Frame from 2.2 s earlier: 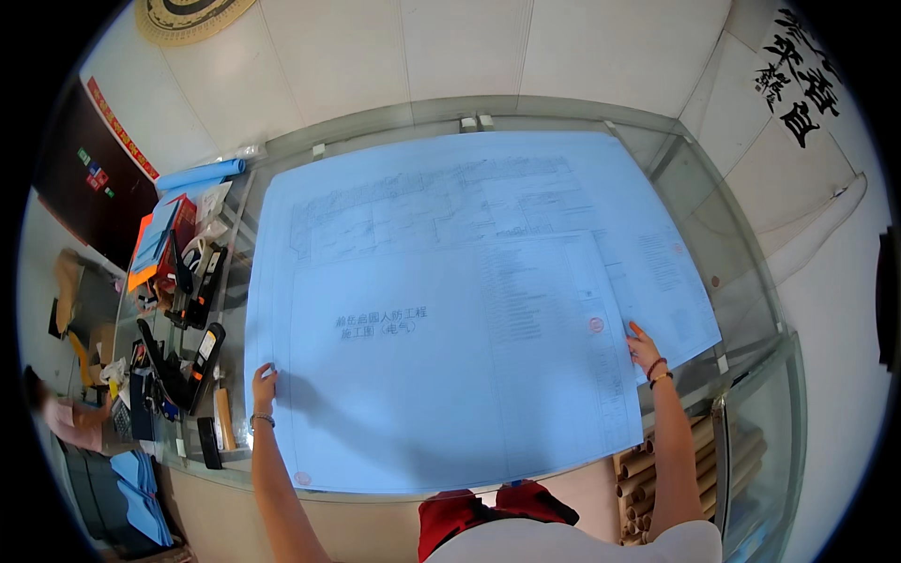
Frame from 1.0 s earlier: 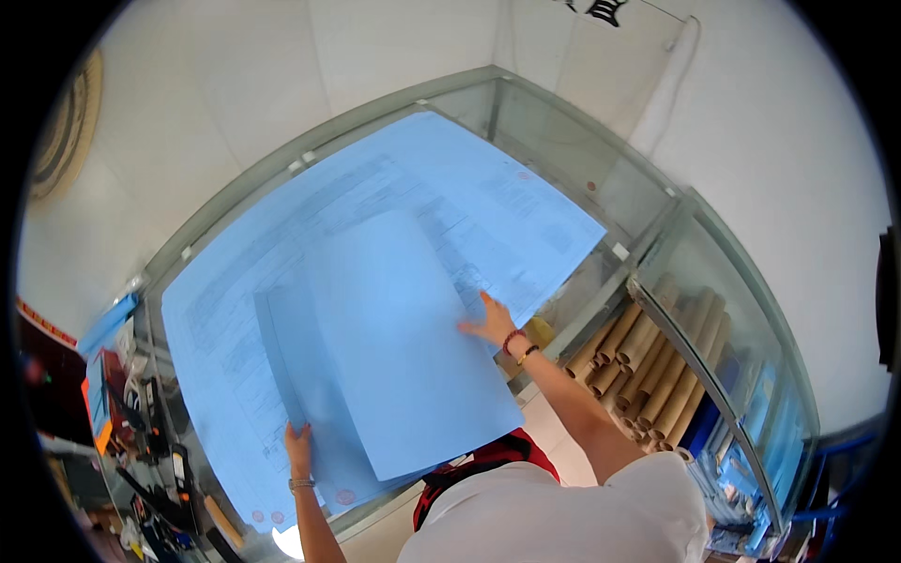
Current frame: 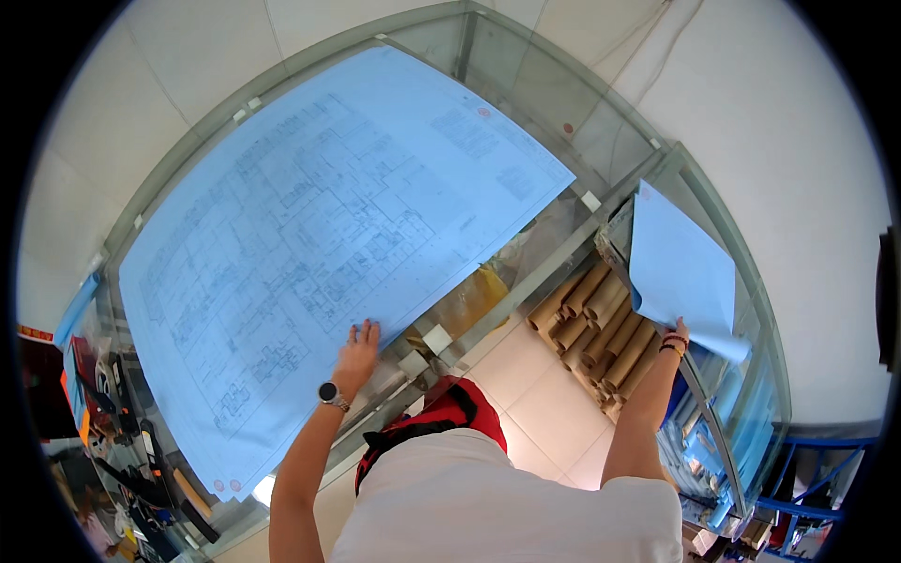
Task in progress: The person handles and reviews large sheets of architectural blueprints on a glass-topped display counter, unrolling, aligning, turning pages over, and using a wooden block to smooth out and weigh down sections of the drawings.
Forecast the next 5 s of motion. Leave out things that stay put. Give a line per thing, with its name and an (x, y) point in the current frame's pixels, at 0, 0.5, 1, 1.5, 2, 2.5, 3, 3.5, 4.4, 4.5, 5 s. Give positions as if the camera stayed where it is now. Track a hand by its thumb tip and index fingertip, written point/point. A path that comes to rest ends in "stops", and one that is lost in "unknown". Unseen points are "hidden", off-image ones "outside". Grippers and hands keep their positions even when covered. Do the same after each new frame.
large blue floor-plan blueprint sheets: (324, 225) (323, 224) (310, 232) (300, 242) (319, 233) (313, 226) (301, 227) (299, 230) (288, 231) (283, 229) (281, 222)
left hand: (363, 353)/(368, 327) (351, 349)/(372, 333) (383, 360)/(373, 340) (370, 354)/(364, 338) (376, 367)/(359, 326) (346, 338)/(341, 324) (341, 323)/(336, 327) (345, 322)/(340, 326) (349, 331)/(341, 315) (330, 317)/(322, 301) (340, 315)/(338, 309)
right hand: (678, 312)/(677, 314) (553, 276)/(560, 269) (487, 224)/(489, 228) (473, 198)/(478, 194) (481, 215)/(488, 222) (470, 181)/(476, 187) (484, 200)/(481, 208) (484, 226)/(473, 237) (425, 249)/(412, 238) (423, 249)/(411, 234) (451, 249)/(439, 247)

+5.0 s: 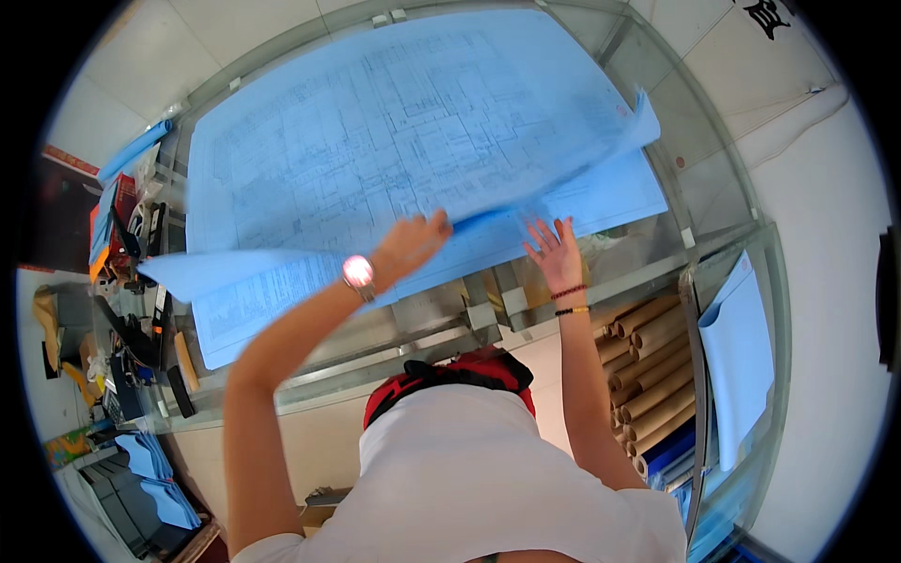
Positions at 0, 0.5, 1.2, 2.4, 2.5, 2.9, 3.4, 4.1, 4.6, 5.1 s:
large blue floor-plan blueprint sheets: (408, 127) (381, 147) (353, 166) (342, 88) (342, 92) (335, 78) (343, 69) (332, 102) (324, 99) (320, 101)
left hand: (437, 237)/(436, 231) (427, 335)/(433, 320) (275, 349)/(271, 349) (241, 232)/(237, 239) (240, 245)/(236, 252) (233, 210)/(222, 212) (224, 203)/(215, 216) (214, 252)/(204, 265) (207, 260)/(190, 269) (208, 261)/(194, 272)
right hand: (568, 222)/(552, 217) (547, 192)/(549, 185) (583, 260)/(576, 258) (534, 136)/(542, 136) (529, 141)/(541, 142) (525, 102)/(548, 103) (512, 88)/(549, 94) (494, 134)/(507, 120) (491, 144)/(498, 130) (494, 142)/(495, 130)

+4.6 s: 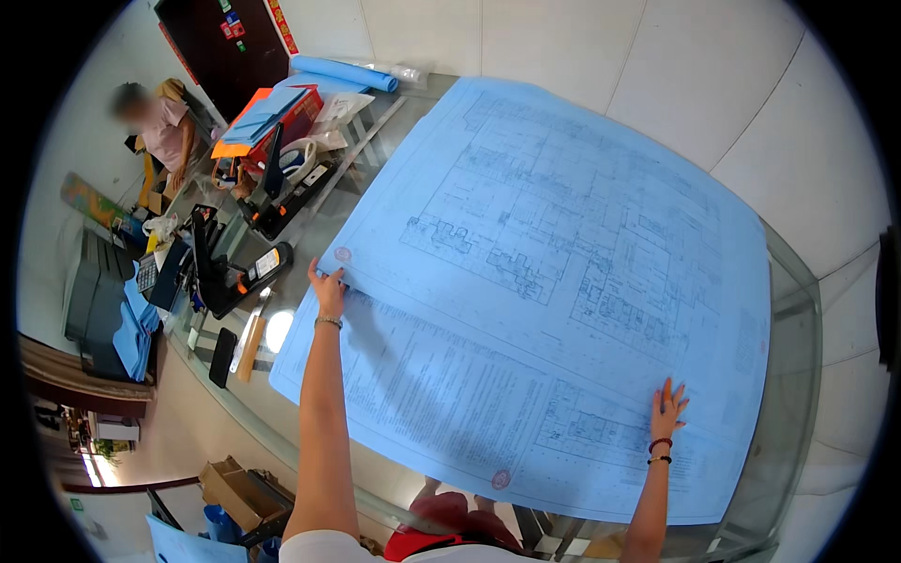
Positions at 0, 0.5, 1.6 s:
large blue floor-plan blueprint sheets: (570, 239) (564, 236) (611, 262)
left hand: (338, 271)/(314, 259) (338, 272)/(316, 263) (417, 317)/(420, 315)
right hand: (655, 393)/(667, 381) (659, 392)/(666, 378) (701, 412)/(693, 403)

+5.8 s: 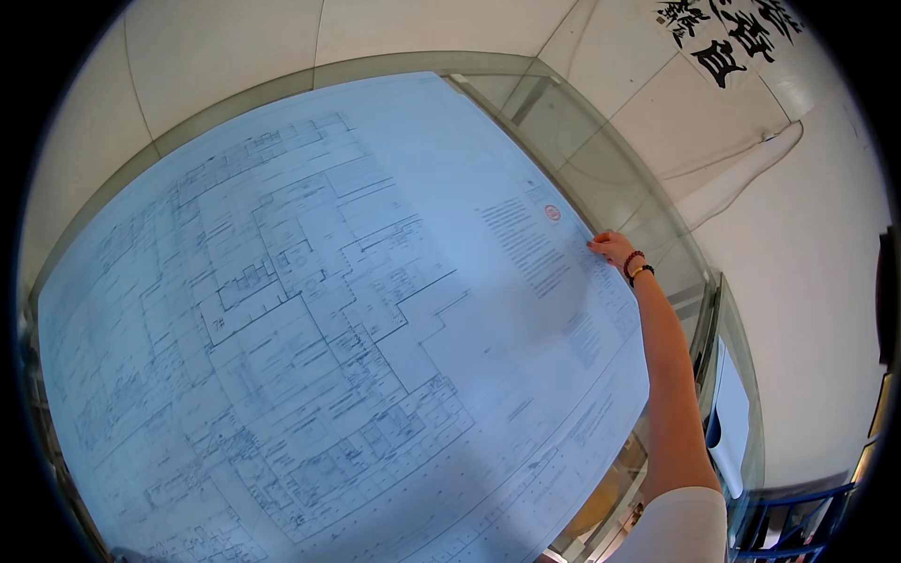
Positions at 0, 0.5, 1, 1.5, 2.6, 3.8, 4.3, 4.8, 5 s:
large blue floor-plan blueprint sheets: (310, 310) (312, 311) (309, 319) (295, 355) (209, 333) (312, 538) outside outside outside
right hand: (589, 245)/(592, 246) (591, 244)/(589, 238) (636, 270)/(624, 280) (581, 377)/(576, 366) (526, 294)/(524, 288) outside outside unknown

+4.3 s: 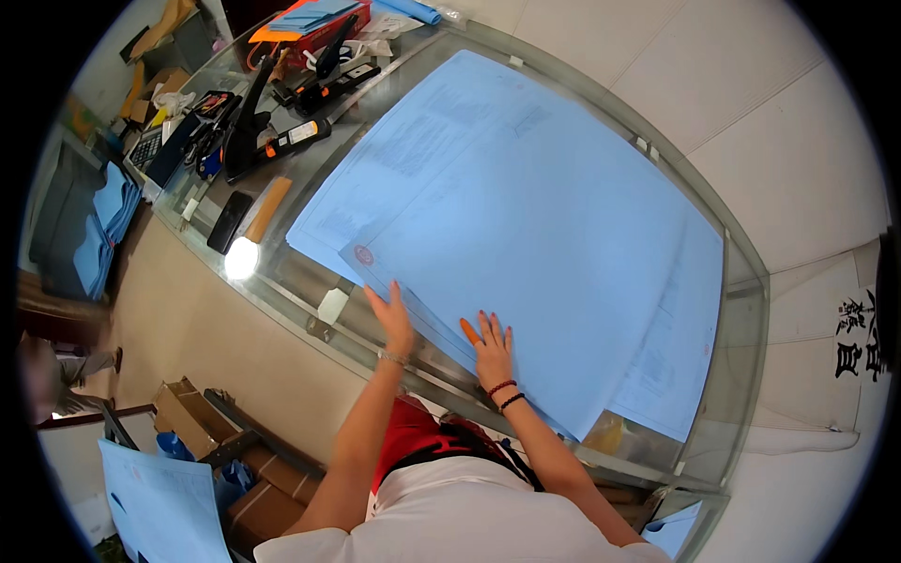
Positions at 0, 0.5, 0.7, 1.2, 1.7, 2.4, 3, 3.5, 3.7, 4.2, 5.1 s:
large blue floor-plan blueprint sheets: (528, 246) (507, 231) (503, 233) (503, 237) (511, 240) (539, 235) (536, 232) (516, 225) (503, 207) (483, 193) (461, 210)
left hand: (395, 283)/(374, 275) (376, 253)/(353, 241) (374, 255)/(355, 242) (365, 252)/(354, 244) (352, 254)/(345, 245) (527, 352)/(532, 321) (522, 357)/(527, 327) (525, 341)/(531, 311) (508, 304)/(506, 271) (462, 336)/(478, 290) (466, 343)/(483, 305)

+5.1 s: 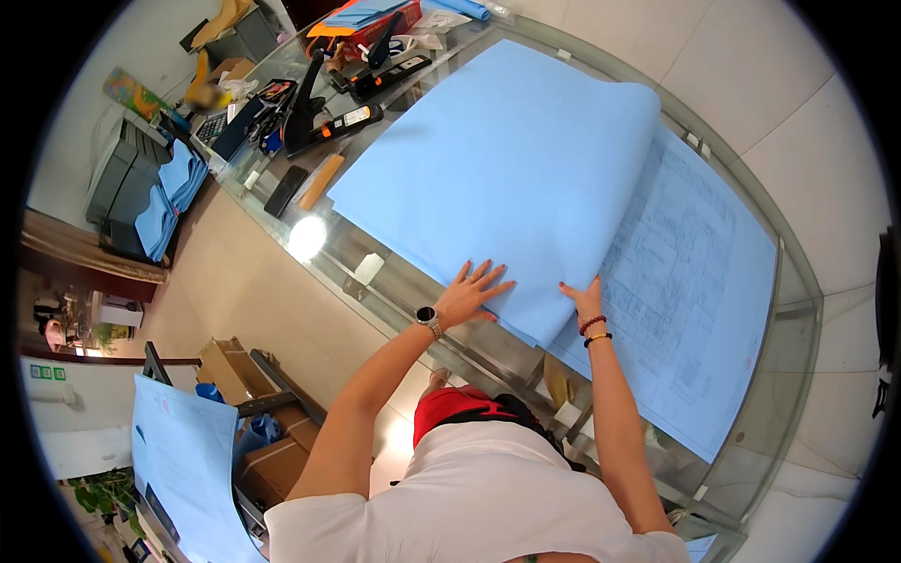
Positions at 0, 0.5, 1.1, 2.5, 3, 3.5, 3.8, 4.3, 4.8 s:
large blue floor-plan blueprint sheets: (500, 190) (498, 182) (524, 207) (548, 231) (544, 235) (545, 242) (540, 232) (519, 216) (520, 220)
left hand: (494, 320)/(513, 283) (492, 323)/(506, 284) (496, 315)/(522, 301) (496, 331)/(496, 363) (474, 321)/(473, 320) (440, 237)/(428, 236) (422, 231)/(414, 236) (399, 224)/(392, 233) (396, 223)/(386, 228)
right hand: (561, 285)/(580, 269) (553, 283)/(572, 267) (601, 323)/(613, 310) (606, 367)/(613, 356) (580, 375)/(590, 364) (575, 371)/(599, 356) (566, 358)/(585, 339) (540, 347)/(563, 326) (538, 355)/(556, 328)

